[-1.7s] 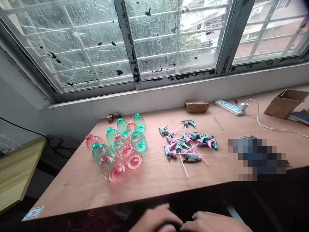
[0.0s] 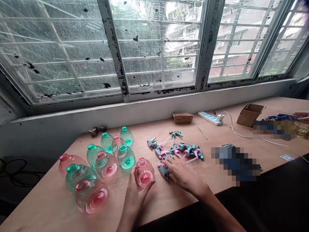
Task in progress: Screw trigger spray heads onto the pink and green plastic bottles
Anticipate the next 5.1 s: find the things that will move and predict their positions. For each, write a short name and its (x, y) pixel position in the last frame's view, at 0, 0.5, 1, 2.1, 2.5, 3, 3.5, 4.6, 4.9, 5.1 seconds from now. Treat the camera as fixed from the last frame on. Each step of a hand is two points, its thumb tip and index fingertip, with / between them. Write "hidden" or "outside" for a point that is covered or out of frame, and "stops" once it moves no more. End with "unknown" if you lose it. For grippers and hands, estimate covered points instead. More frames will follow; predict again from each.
pink plastic bottle: (144, 174) (151, 184) (151, 185) (149, 183) (149, 186) (150, 191) (152, 188) stops
pink and gray trigger spray head: (165, 171) (250, 149) (204, 142) (177, 183) (180, 184) (182, 184) (184, 188) (184, 184) stops
left hand: (151, 179)/(138, 164) (158, 196)/(146, 171) (160, 198)/(145, 171) (148, 191)/(137, 170) (146, 198)/(139, 173) (146, 203)/(138, 172) (140, 193)/(141, 176) (147, 205)/(140, 176) (143, 202)/(139, 175) (148, 209)/(140, 175)
right hand: (172, 171)/(161, 166) (226, 159)/(255, 143) (195, 152)/(203, 137) (167, 181)/(167, 172) (168, 188)/(166, 178) (169, 184)/(169, 179) (168, 185)/(170, 179) (169, 183)/(170, 180) stops

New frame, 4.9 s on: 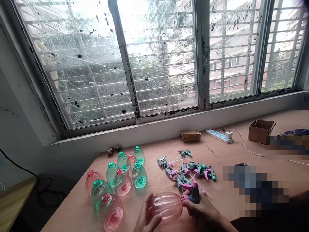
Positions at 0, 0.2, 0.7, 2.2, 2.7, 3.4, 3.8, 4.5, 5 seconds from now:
left hand: (158, 218)/(154, 192) (163, 227)/(155, 192) (159, 216)/(152, 190) (162, 215)/(154, 190) (163, 215)/(156, 191) (164, 220)/(156, 191) (168, 227)/(156, 191) (165, 221)/(155, 190) (164, 220)/(153, 191)

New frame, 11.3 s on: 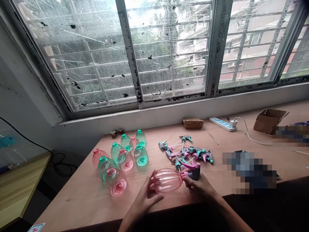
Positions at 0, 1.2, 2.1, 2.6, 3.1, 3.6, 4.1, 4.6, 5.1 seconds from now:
left hand: (161, 195)/(155, 170) (161, 196)/(154, 168) (161, 198)/(153, 168) (162, 199)/(153, 168) (161, 196)/(153, 168) (160, 193)/(153, 168) (160, 192)/(153, 168) (158, 189)/(153, 168) (158, 190)/(153, 168)

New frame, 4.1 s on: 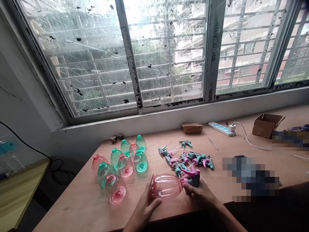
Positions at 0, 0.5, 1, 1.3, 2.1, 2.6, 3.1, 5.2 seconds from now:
pink and gray trigger spray head: (194, 179) (194, 180) (193, 181) (193, 181) (193, 181) (193, 180) (194, 178) (182, 174)
left hand: (161, 200)/(153, 174) (159, 196)/(153, 174) (158, 197)/(153, 174) (161, 204)/(154, 176) (162, 203)/(154, 174) (160, 201)/(154, 176) (157, 198)/(156, 177) (169, 221)/(159, 184)
right hand: (183, 184)/(184, 182) (183, 185)/(184, 183) (182, 185)/(184, 184) (182, 185)/(184, 185) (182, 184)/(183, 185) (182, 184)/(183, 185) (183, 185)/(183, 184) (186, 186)/(190, 190)

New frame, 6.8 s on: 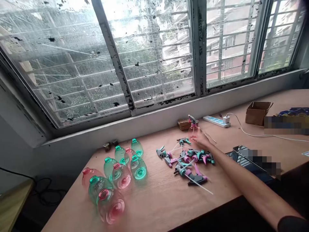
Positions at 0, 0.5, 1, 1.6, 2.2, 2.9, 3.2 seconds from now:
green plastic bottle: (138, 168) (138, 168) (138, 168) (144, 168) (155, 185) (156, 191) (158, 189)
green and gray trigger spray head: (199, 153) (199, 154) (199, 155) (206, 153) (208, 173) (207, 179) (206, 181)

